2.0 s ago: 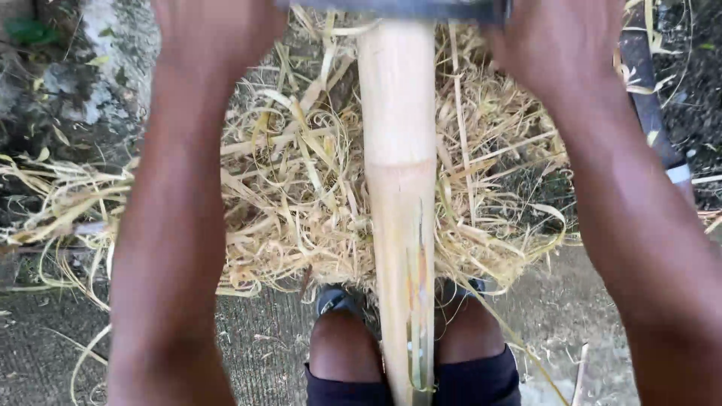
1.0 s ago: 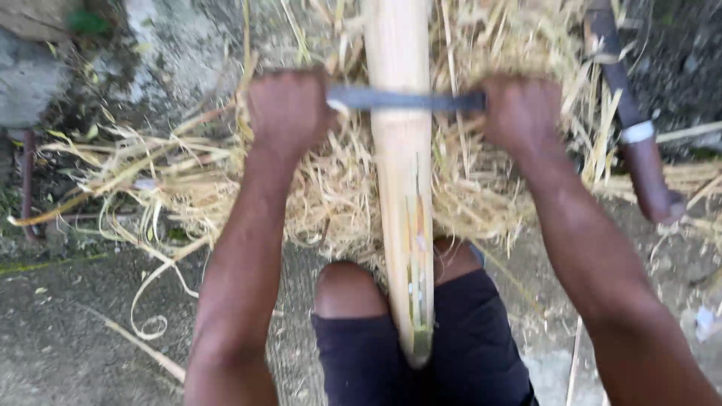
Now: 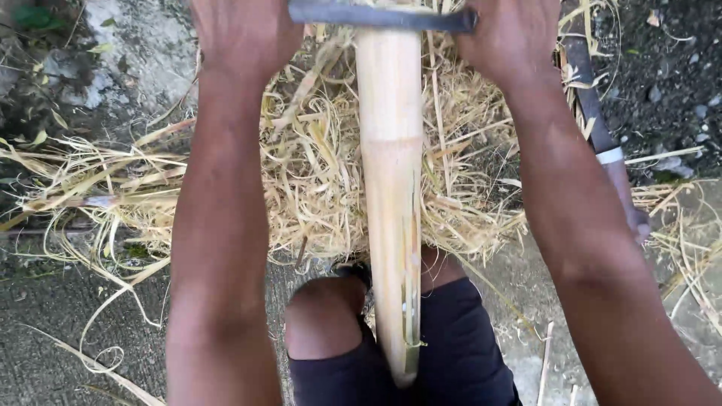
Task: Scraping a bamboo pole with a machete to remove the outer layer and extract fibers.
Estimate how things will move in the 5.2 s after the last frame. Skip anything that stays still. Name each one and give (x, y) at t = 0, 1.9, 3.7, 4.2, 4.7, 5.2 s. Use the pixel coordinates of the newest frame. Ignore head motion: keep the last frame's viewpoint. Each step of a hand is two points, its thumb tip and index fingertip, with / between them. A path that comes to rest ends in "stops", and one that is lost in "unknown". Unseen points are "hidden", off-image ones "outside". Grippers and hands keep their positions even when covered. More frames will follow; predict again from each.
black-handled machete: (400, 18) (400, 34) (396, 140) (385, 58) (378, 135) (387, 132)
right hand: (457, 47)/(462, 36) (458, 44)/(468, 49) (460, 122)/(464, 128) (457, 78)/(467, 80) (437, 117)/(449, 129) (438, 115)/(447, 121)

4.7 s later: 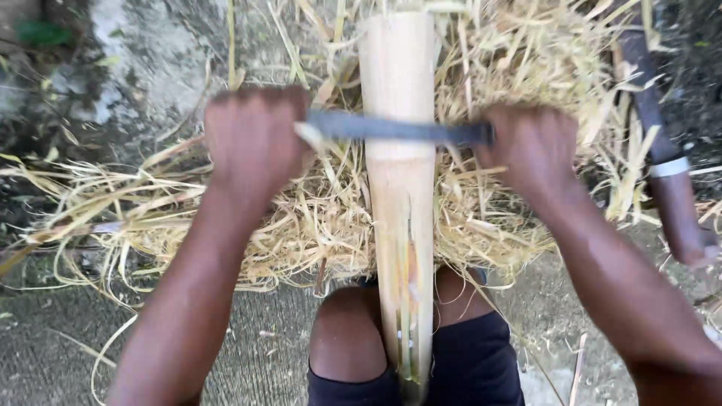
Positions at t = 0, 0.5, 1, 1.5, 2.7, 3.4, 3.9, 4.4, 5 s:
black-handled machete: (417, 132) (428, 130) (422, 154) (429, 186) (443, 182) (460, 10) (432, 10) (439, 80) (467, 78)
left hand: (314, 107)/(289, 115) (318, 100)/(297, 112) (300, 102)/(288, 116) (328, 139)/(306, 153) (342, 142)/(318, 171) outside outside (318, 53)/(300, 69) (332, 43)/(322, 58)
right hand: (483, 114)/(495, 127) (485, 113)/(495, 120) (478, 128)/(485, 138) (482, 148)/(491, 159) (504, 150)/(525, 162) outside/(562, 7) (515, 10)/(530, 15) (518, 83)/(523, 91) (543, 46)/(549, 44)

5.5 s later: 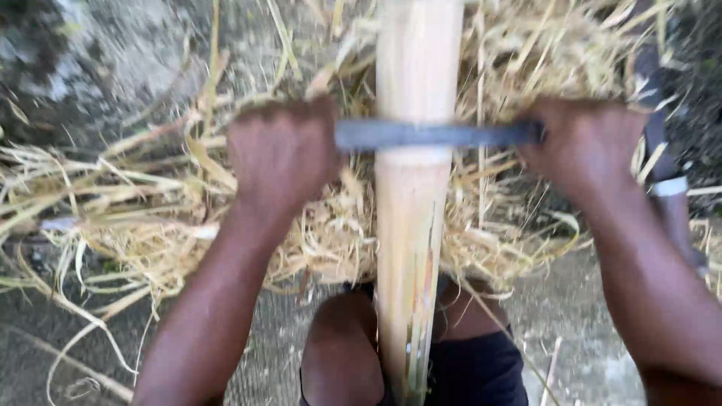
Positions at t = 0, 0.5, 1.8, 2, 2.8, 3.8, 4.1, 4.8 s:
black-handled machete: (453, 135) (452, 39) (454, 23) (420, 133) (429, 285) (447, 164) (447, 240) (462, 126)
left hand: (320, 110)/(309, 133) (317, 40)/(307, 49) (296, 21)/(295, 17) (284, 92)/(271, 124) (330, 274)/(317, 290) (349, 174)/(335, 172) (348, 235)/(342, 246) (362, 110)/(356, 110)
right hand: (519, 121)/(518, 125) (531, 41)/(542, 42) (548, 6)/outside (518, 97)/(520, 110) (487, 253)/(504, 263) (510, 148)/(529, 154) (501, 221)/(504, 229) (530, 133)/(534, 133)

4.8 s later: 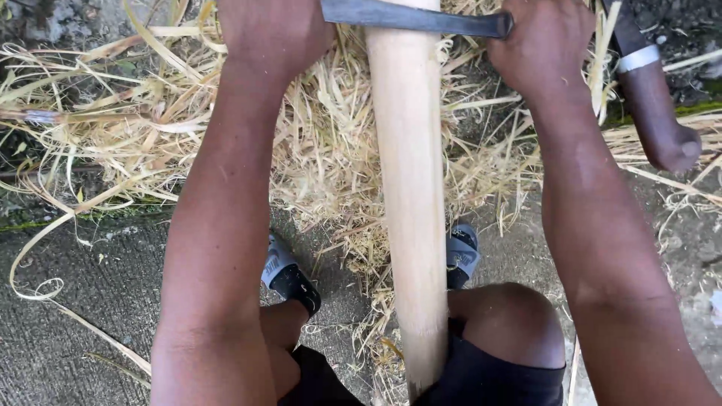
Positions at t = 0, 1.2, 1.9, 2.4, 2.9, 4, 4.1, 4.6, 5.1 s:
black-handled machete: (429, 20) (446, 68) (475, 73) (603, 26) (662, 2) stops
machete with brown wooden handle: (627, 32) (627, 32) (627, 32) (627, 32) (627, 32) (387, 79) (386, 75) (381, 75) (364, 36)
left hand: (319, 7)/(311, 6) (464, 256)/(419, 221) (451, 271)/(403, 230) (375, 274)/(370, 239) (360, 241)/(366, 214) (357, 238)/(379, 213) (360, 238)/(378, 215) (412, 265)/(349, 239) (394, 281)/(361, 252)
right hand: (506, 27)/(510, 25) (467, 143)/(479, 152) (485, 168)/(497, 168) (596, 106)/(620, 87) (649, 94)/(664, 85) (381, 81)/(377, 77) (392, 79)/(394, 76) (402, 96)/(400, 104) (402, 108)/(400, 108)

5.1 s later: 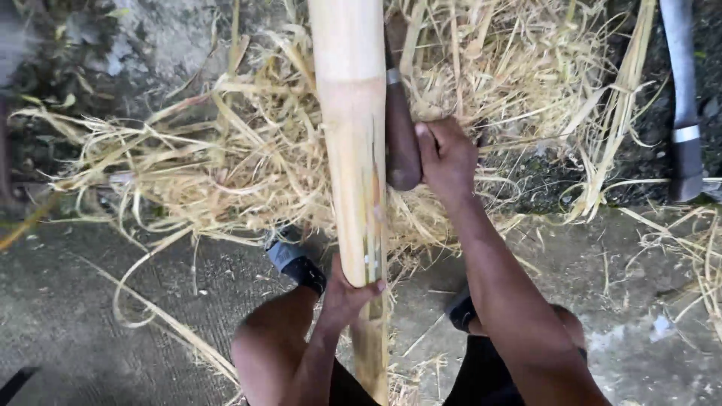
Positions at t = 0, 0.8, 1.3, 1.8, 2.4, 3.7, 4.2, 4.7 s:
black-handled machete: (684, 77) (684, 77) (684, 77) (705, 62) (546, 142) (388, 36) (398, 62) (396, 113)
machete with brown wooden handle: (393, 70) (397, 134) (422, 136) (400, 115) stops
left hand: (383, 289)/(359, 257) (383, 287)/(354, 251) (397, 283)/(362, 245) (381, 166)/(339, 132) (339, 134)/(323, 93) (355, 39)/(315, 14) (376, 85)/(338, 53) (351, 117)/(338, 117)
right hand: (417, 136)/(416, 135) (408, 170)/(415, 137) (429, 137)/(447, 126) (704, 134)/outside (535, 168)/(548, 165) (396, 47)/(431, 50) (406, 86)/(441, 97) (399, 132)/(429, 143)

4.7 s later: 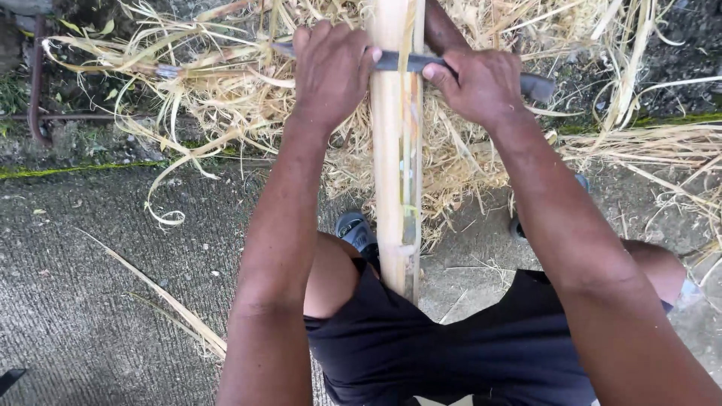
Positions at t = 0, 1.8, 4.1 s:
right hand: (422, 71)/(449, 84) (431, 56)/(444, 46) (430, 57)/(443, 61)

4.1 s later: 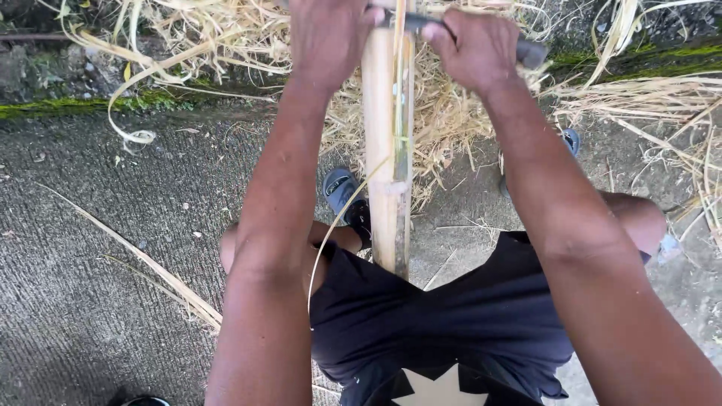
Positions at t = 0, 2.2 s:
black-handled machete: (412, 21) (400, 76)
right hand: (434, 25)/(448, 29) (422, 80)/(446, 94)

